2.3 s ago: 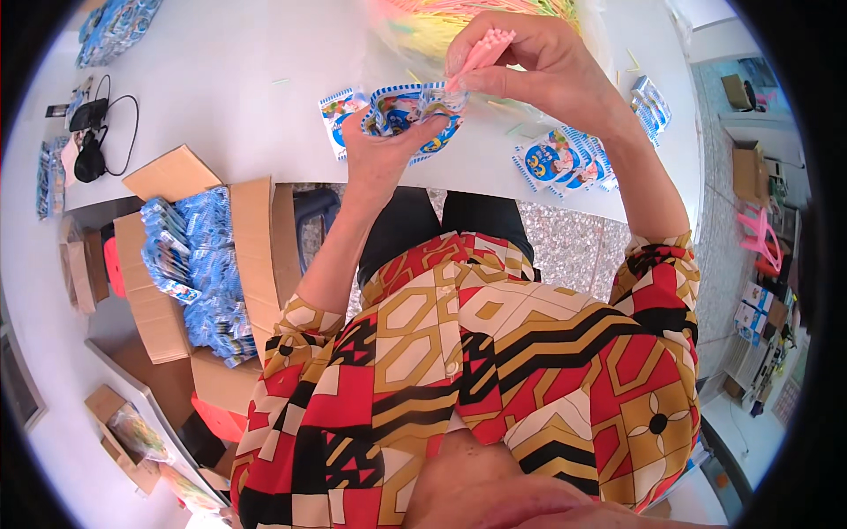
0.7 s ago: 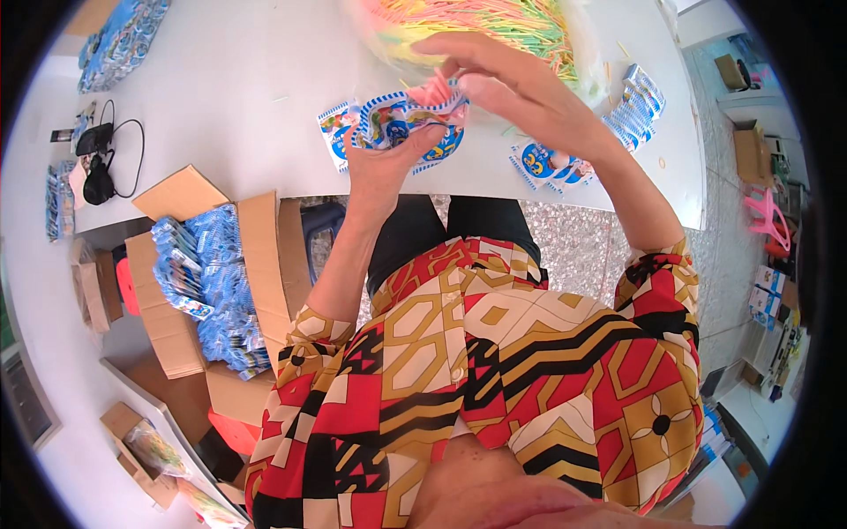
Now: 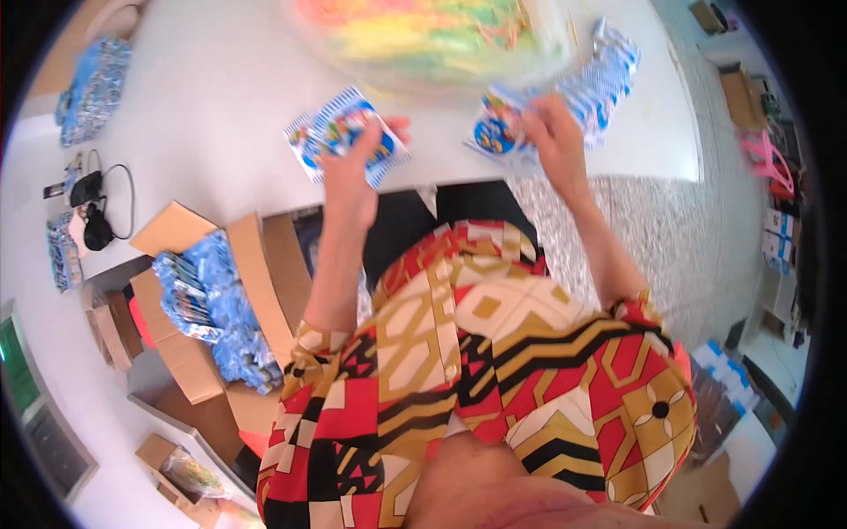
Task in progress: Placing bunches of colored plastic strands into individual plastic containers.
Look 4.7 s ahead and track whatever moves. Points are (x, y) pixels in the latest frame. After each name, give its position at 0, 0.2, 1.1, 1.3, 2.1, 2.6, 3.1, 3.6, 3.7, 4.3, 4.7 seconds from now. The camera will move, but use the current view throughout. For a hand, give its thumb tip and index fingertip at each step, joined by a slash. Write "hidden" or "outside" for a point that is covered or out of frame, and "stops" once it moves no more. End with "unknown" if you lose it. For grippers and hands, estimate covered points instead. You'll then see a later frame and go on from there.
stack of blue and white packets: (352, 135) (388, 141) (385, 155) (363, 151) (365, 153) (350, 154) (355, 153) (359, 152) (361, 152) (360, 155) (378, 135)
blue and white printed packet: (495, 130) (508, 144) (409, 157) (387, 158) (385, 157) (377, 148) (381, 147) (386, 146) (388, 146) (388, 147) (409, 132)
left hand: (376, 124)/(379, 120) (402, 137)/(406, 137) (417, 162)/(402, 138) (404, 158)/(394, 135) (405, 165)/(382, 142) (393, 156)/(367, 137) (397, 154)/(368, 135) (400, 154)/(377, 136) (403, 155)/(380, 135) (401, 155)/(380, 136) (408, 151)/(386, 130)
right hand: (522, 118)/(522, 113) (533, 137)/(536, 130) (425, 143)/(439, 132) (408, 140)/(408, 132) (413, 170)/(407, 157) (450, 8)/(444, 1) outside outside outside outside outside

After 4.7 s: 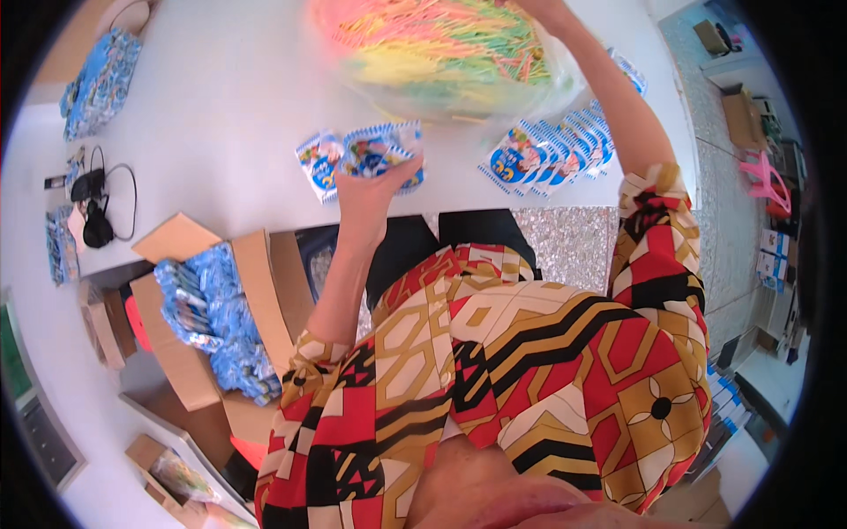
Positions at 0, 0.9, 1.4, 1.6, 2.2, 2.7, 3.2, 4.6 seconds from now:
stack of blue and white packets: (375, 153) (379, 166) (376, 163) (368, 171) (369, 172) (369, 164) (376, 167) (349, 168)
blue and white printed packet: (405, 149) (407, 164) (408, 166) (403, 170) (404, 172) (405, 166) (408, 170) hidden
blue and white printed packet: (507, 161) (507, 161) (507, 161) (507, 161) (507, 161) (507, 161) (507, 161) (446, 130)
bunch of pink and yellow strands: (450, 12) (424, 129) (394, 144) (401, 141) (401, 141) (401, 130) (391, 137) hidden
left hand: (404, 168)/(382, 148) (420, 170)/(406, 151) (424, 168)/(408, 147) (414, 173)/(399, 147) (413, 176)/(399, 149) (416, 165)/(400, 139) (417, 167)/(402, 146) (366, 153)/(373, 152)
right hand: outside (418, 149)/(409, 141) (405, 146)/(376, 127) (408, 93)/(383, 78) (435, 14)/(443, 8) outside/(459, 5) (412, 133)/(401, 129) (474, 122)/(466, 115)

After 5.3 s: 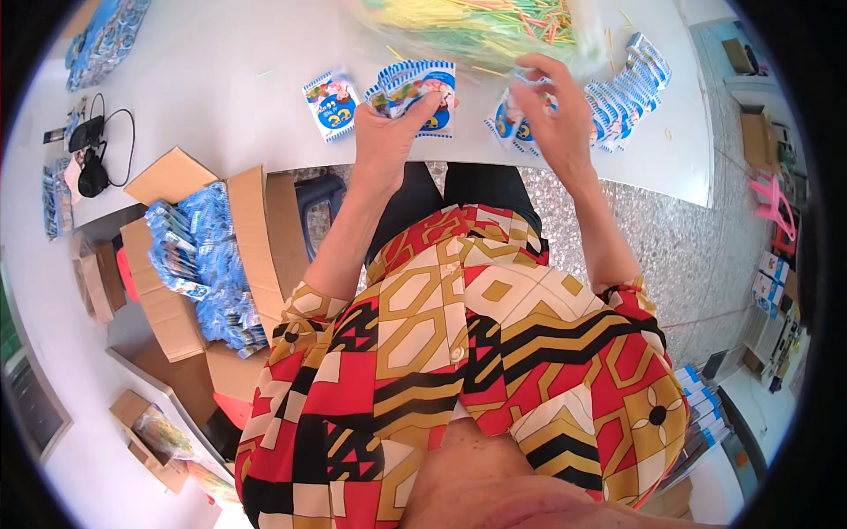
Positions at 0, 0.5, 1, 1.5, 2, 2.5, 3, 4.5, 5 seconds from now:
stack of blue and white packets: (410, 95) (378, 86) (373, 89) (386, 94) (415, 99) (433, 108) (416, 109) (392, 109) (385, 99)
blue and white printed packet: (510, 116) (473, 100) (471, 112) (499, 126) (509, 126) (483, 121) (464, 135) (437, 121) (431, 102)
left hand: (437, 96)/(434, 85) (410, 90)/(403, 75) (402, 91)/(388, 72) (410, 95)/(396, 75) (436, 107)/(425, 86) (468, 119)/(461, 101) (454, 122)/(449, 97) (437, 122)/(409, 104) (437, 110)/(415, 85)
right hand: (521, 88)/(526, 63) (453, 78)/(450, 66) (462, 92)/(443, 77) (511, 145)/(502, 135) (531, 153)/(514, 139) (478, 110)/(475, 97) (461, 102)/(464, 88) (470, 113)/(460, 95) (468, 46)/(463, 36)

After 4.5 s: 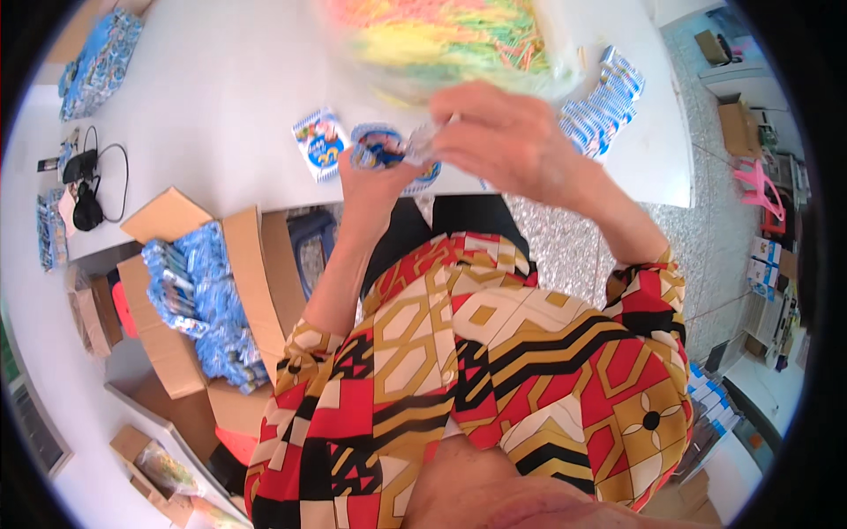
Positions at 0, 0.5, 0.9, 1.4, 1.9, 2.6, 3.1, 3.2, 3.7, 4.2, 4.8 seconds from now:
stack of blue and white packets: (379, 149) (372, 140) (369, 140) (368, 142) (372, 141) (376, 136) (382, 134) (383, 134) (399, 141) (388, 142) (388, 137)
blue and white printed packet: (421, 159) (414, 141) (416, 140) (415, 141) (420, 142) (422, 137) (429, 139) (429, 139) (431, 148) (426, 158) (438, 137)
bunch of pink plastic strands: hidden hidden hidden hidden outside (482, 27) (475, 102) (473, 102) (450, 103) (442, 108) (436, 112)
left hand: (421, 159)/(395, 144) (421, 148)/(399, 125) (420, 149)/(401, 123) (419, 150)/(402, 123) (424, 152)/(403, 124) (434, 145)/(409, 126) (433, 146)/(413, 127) (432, 149)/(411, 122) (436, 150)/(429, 136) (426, 147)/(417, 132) (432, 145)/(416, 132)
right hand: (451, 151)/(441, 135) (446, 87)/(440, 77) outside (474, 3)/outside outside outside (461, 114)/(454, 109) (459, 116)/(452, 111) (440, 119)/(434, 109) (423, 142)/(393, 98) (505, 36)/(491, 17)

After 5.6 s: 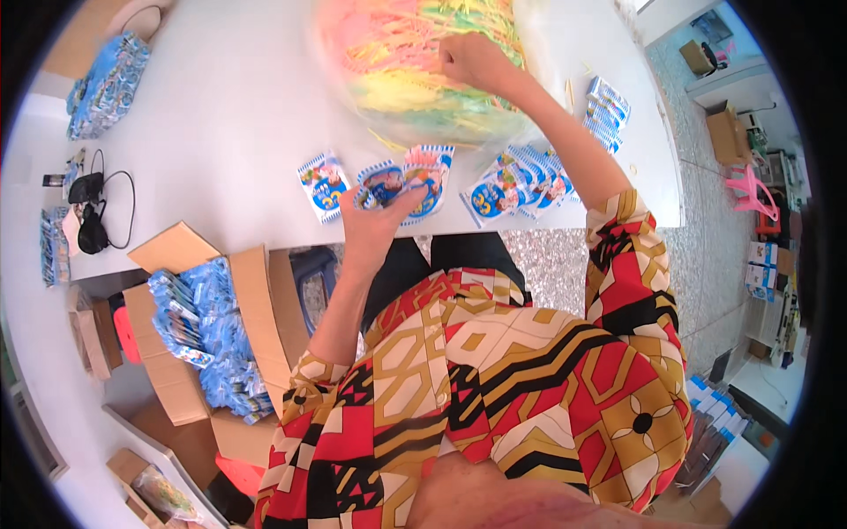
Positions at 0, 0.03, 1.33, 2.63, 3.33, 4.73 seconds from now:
stack of blue and white packets: (380, 185) (379, 186) (397, 202) (374, 184) (370, 185) (357, 185)
blue and white printed packet: (488, 197) (488, 197) (439, 204) (414, 190) (409, 189) (392, 184)
left hand: (417, 190)/(402, 179) (418, 191)/(403, 180) (422, 210)/(406, 195) (413, 186)/(407, 170) (410, 188)/(396, 177) (396, 186)/(375, 178)
right hand: (446, 61)/(434, 46) (446, 60)/(434, 44) (454, 189)/(443, 175) (419, 169)/(426, 166) (429, 180)/(421, 160) (395, 30)/(392, 27)

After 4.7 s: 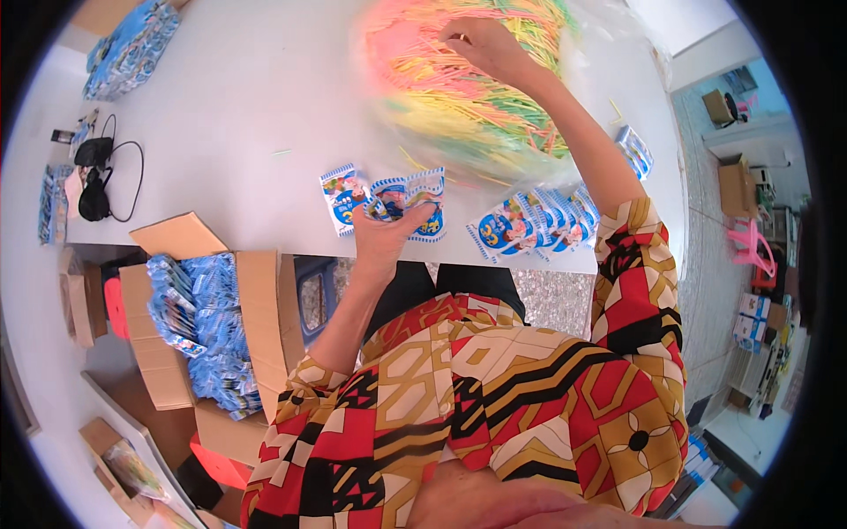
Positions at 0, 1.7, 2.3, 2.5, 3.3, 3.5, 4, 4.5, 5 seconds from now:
stack of blue and white packets: (389, 198) (346, 227) (386, 208) (387, 208) (384, 205) (379, 201) (389, 195) (391, 199) (395, 205)
blue and white printed packet: (425, 204) (381, 223) (426, 212) (426, 212) (425, 209) (423, 204) (435, 201) (434, 208) (432, 210)
bunch of pink plastic strands: hidden hidden hidden hidden (398, 49) (415, 39) (464, 134) (446, 184) (428, 190)
left hand: (428, 206)/(408, 194) (380, 225)/(368, 211) (429, 214)/(415, 192) (430, 214)/(417, 191) (427, 211)/(412, 191) (425, 206)/(408, 187) (436, 206)/(419, 188) (436, 207)/(424, 190) (435, 211)/(429, 198)
right hand: (449, 42)/(444, 38) (355, 110)/(353, 110) (382, 69)/(381, 69) (388, 65)/(385, 63) (392, 56)/(391, 54) (420, 35)/(419, 33) (487, 119)/(481, 110) (480, 176)/(463, 170) (438, 179)/(426, 168)

